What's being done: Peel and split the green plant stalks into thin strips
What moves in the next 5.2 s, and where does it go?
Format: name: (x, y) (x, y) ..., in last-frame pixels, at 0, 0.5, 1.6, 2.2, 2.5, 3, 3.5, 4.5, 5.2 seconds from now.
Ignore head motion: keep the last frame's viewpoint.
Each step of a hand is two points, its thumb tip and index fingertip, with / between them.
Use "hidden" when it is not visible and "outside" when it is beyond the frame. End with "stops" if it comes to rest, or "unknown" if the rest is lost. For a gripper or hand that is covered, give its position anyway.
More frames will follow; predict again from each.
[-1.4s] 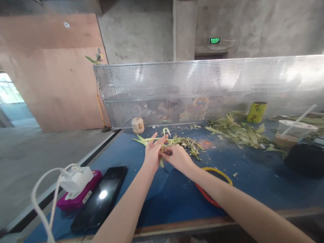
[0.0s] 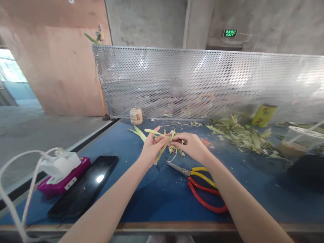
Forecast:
pale green leaf strip: (168, 138) (171, 140) (173, 141) (170, 137) (168, 139) (169, 136) (166, 138) (165, 140) (162, 141)
left hand: (169, 137)/(160, 126) (174, 142)/(169, 128) (177, 144)/(176, 132) (171, 137)/(163, 126) (168, 136)/(158, 123) (169, 137)/(153, 120) (167, 138)/(153, 123) (166, 139)/(155, 128) (166, 138)/(154, 129)
right hand: (172, 144)/(170, 144) (174, 136)/(174, 137) (175, 136)/(179, 139) (175, 134)/(178, 137) (169, 141)/(168, 141) (171, 139)/(169, 139) (174, 146)/(170, 138) (167, 150)/(161, 152) (190, 130)/(189, 129)

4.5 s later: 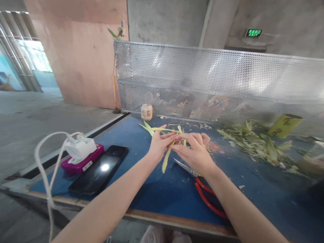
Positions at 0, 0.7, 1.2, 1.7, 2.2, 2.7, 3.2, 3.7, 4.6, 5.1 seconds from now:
left hand: (177, 136)/(166, 124) (177, 135)/(165, 126) (174, 134)/(164, 125) (177, 136)/(167, 126) (183, 142)/(173, 125) (179, 138)/(172, 125) (178, 140)/(168, 122) (183, 143)/(177, 126) (178, 137)/(171, 127) (172, 136)/(167, 129)
right hand: (177, 147)/(171, 148) (203, 130)/(201, 129) (179, 149)/(168, 148) (184, 139)/(181, 138) (184, 136)/(183, 137) (180, 143)/(179, 144) (182, 142)/(181, 142) (185, 140)/(184, 141) (188, 137)/(190, 133) (180, 147)/(179, 137)

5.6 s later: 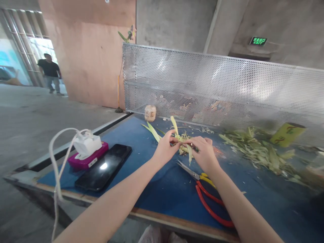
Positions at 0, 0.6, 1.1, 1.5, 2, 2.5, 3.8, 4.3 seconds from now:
pale green leaf strip: (180, 139) (186, 142) (189, 139) (182, 143) (180, 142) (180, 142) (178, 139) (182, 141)
left hand: (182, 143)/(178, 131) (185, 152)/(185, 134) (187, 148)/(178, 129) (188, 145)/(178, 131) (189, 143)/(181, 132) (189, 143)/(181, 133) (185, 139)/(180, 131) (178, 133)/(176, 129)
right hand: (187, 145)/(183, 145) (188, 145)/(185, 146) (192, 139)/(194, 130) (192, 143)/(194, 151) (192, 149)/(194, 154) (188, 152)/(189, 157) (185, 149)/(184, 136) (182, 144)/(184, 155)

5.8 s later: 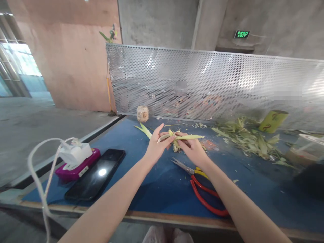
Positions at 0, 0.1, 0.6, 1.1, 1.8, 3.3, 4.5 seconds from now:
left hand: (176, 136)/(163, 122) (177, 137)/(162, 122) (175, 135)/(160, 117) (174, 135)/(161, 114) (177, 139)/(164, 114) (173, 137)/(166, 124) (179, 142)/(169, 122)
right hand: (178, 141)/(173, 138) (178, 140)/(173, 141) (177, 140)/(174, 141) (178, 140)/(179, 144) (182, 136)/(182, 138) (179, 138)/(179, 140) (181, 135)/(176, 144)

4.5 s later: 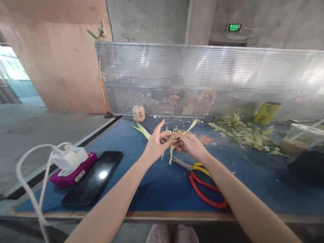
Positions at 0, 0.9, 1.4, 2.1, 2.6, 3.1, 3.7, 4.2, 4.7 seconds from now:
left hand: (176, 139)/(165, 120) (177, 140)/(168, 125) (173, 137)/(163, 123) (175, 141)/(155, 118) (177, 145)/(161, 126) (179, 140)/(160, 122) (176, 137)/(158, 121) (178, 140)/(163, 123) (176, 135)/(161, 122)
right hand: (177, 132)/(173, 142) (181, 129)/(181, 134) (174, 143)/(176, 149) (174, 140)/(172, 142) (177, 132)/(178, 139) (175, 134)/(176, 131) (178, 137)/(177, 134) (178, 135)/(177, 138) (176, 133)/(175, 137)

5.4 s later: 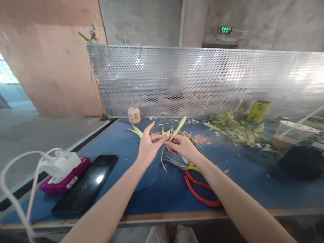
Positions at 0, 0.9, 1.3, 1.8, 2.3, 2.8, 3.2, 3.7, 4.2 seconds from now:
left hand: (168, 137)/(155, 123) (171, 144)/(158, 127) (173, 148)/(165, 133) (171, 141)/(154, 122) (171, 140)/(156, 123) (170, 139)/(156, 124) (174, 144)/(158, 124) (167, 136)/(154, 122) (164, 134)/(148, 119)
right hand: (165, 142)/(165, 144) (167, 141)/(170, 139) (169, 139)/(170, 139) (169, 137)/(169, 132) (172, 139)/(170, 133) (169, 140)/(166, 138) (171, 137)/(173, 139) (167, 140)/(168, 142) (167, 146)/(165, 144)

